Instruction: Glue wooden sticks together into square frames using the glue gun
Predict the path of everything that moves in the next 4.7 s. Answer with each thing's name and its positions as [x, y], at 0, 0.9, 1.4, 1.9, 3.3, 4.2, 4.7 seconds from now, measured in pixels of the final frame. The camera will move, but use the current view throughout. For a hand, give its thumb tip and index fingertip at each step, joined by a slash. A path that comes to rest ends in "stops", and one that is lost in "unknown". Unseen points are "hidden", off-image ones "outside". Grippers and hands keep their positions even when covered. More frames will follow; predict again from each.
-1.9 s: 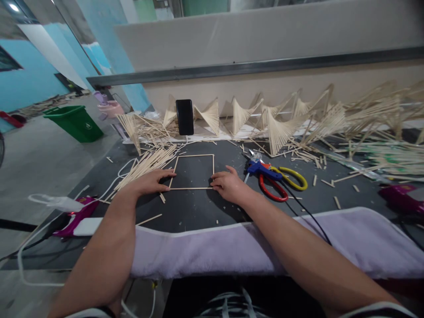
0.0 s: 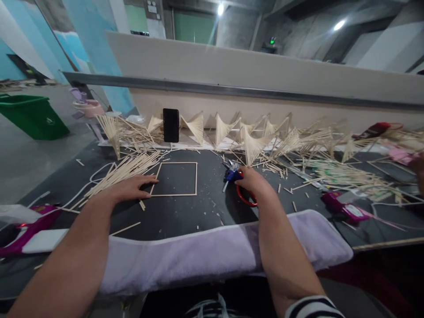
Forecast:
blue hot glue gun: [235, 174] [216, 170] [184, 180] [181, 185] [168, 197] [173, 192] [224, 165]
right hand: [238, 182]/[237, 173] [210, 182]/[209, 177] [174, 186]/[173, 184] [171, 192]/[169, 192] [163, 209]/[165, 212] [167, 204]/[170, 210] [213, 173]/[213, 180]

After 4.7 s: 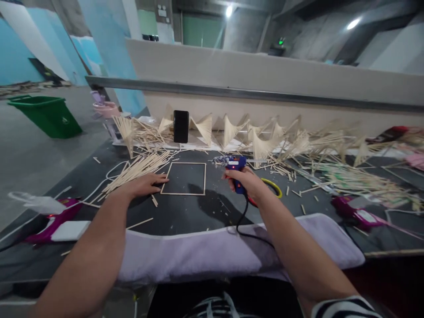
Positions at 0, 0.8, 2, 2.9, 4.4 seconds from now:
blue hot glue gun: [235, 165] [222, 162] [220, 162] [193, 159] [238, 178]
right hand: [224, 173]/[223, 179] [214, 166]/[216, 168] [214, 168]/[216, 171] [189, 166]/[191, 170] [196, 243]/[190, 238]

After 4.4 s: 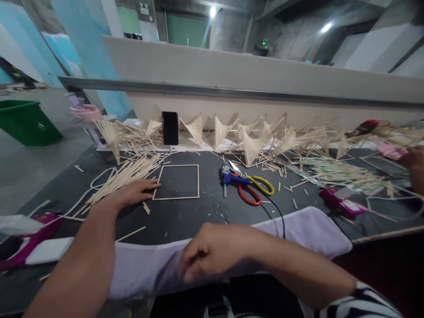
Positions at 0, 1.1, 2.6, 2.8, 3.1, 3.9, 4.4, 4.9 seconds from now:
left hand: [152, 195]/[160, 185] [154, 196]/[161, 185] [158, 185]/[158, 186] [157, 184]/[157, 185] [155, 178]/[152, 179] [135, 171]/[136, 173] [148, 172]/[146, 176] [162, 165]/[161, 168]
right hand: [192, 252]/[185, 246] [196, 197]/[193, 192] [193, 199]/[186, 196] [193, 199]/[186, 196] [193, 200]/[187, 196] [194, 199]/[186, 194] [194, 197]/[187, 190] [187, 205]/[184, 205]

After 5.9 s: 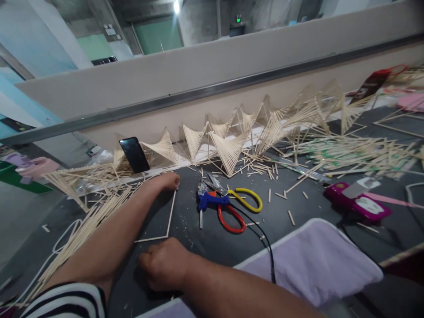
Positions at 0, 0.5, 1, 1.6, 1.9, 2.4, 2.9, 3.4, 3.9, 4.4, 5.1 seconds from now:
square wooden stick frame: [152, 212] [149, 215] [146, 221] [154, 218] [153, 219] [151, 219] [148, 225] [147, 223] [150, 219] stops
left hand: [175, 189]/[177, 188] [168, 183]/[170, 184] [124, 217]/[127, 219] [131, 227]/[135, 222] [129, 227]/[132, 226] [133, 233]/[132, 227] [139, 256]/[139, 252] [144, 247]/[144, 251] [139, 231]/[144, 230] [133, 209]/[138, 195] [130, 229]/[133, 213]
right hand: [147, 277]/[148, 268] [149, 273]/[148, 265] [160, 232]/[157, 231] [180, 221]/[172, 205] [182, 220]/[177, 201] [180, 219]/[178, 201] [180, 220]/[178, 201] [175, 216]/[175, 199] [183, 213]/[179, 198] [177, 220]/[168, 204] [175, 223]/[166, 205]

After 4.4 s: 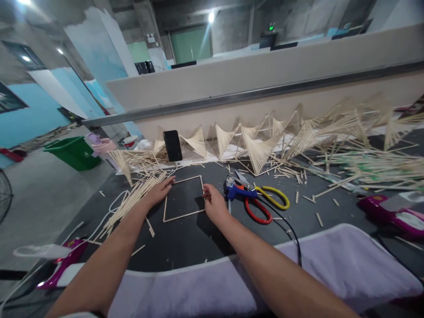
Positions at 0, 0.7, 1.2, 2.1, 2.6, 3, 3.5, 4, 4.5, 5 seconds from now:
left hand: [171, 187]/[174, 178] [168, 203]/[168, 192] [166, 221]/[171, 195] [169, 218]/[173, 196] [168, 218]/[172, 195] [166, 209]/[170, 192] unknown
right hand: [208, 202]/[201, 188] [206, 205]/[200, 188] [206, 205]/[200, 189] [211, 211]/[202, 188] [211, 209]/[201, 189] [205, 205]/[200, 187] [198, 203]/[196, 202] [194, 206]/[200, 212] [198, 204]/[203, 213] [194, 206]/[199, 215]

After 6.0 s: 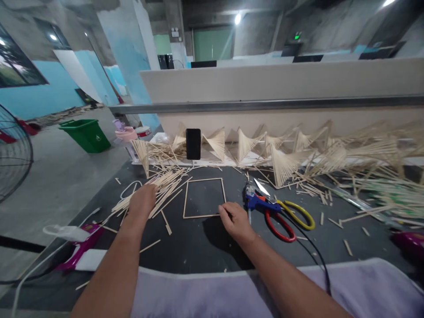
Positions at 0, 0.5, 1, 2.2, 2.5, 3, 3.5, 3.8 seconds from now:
left hand: [156, 188]/[156, 192] [154, 186]/[154, 191] [178, 195]/[179, 194] [186, 215]/[188, 212] [186, 215]/[188, 212] [181, 216]/[186, 212] stops
right hand: [220, 209]/[223, 219] [225, 208]/[226, 217] [225, 212]/[219, 208] [271, 156]/[268, 153] [269, 166]/[275, 153] [226, 182]/[219, 171] [229, 184]/[219, 174] [230, 185]/[219, 174]

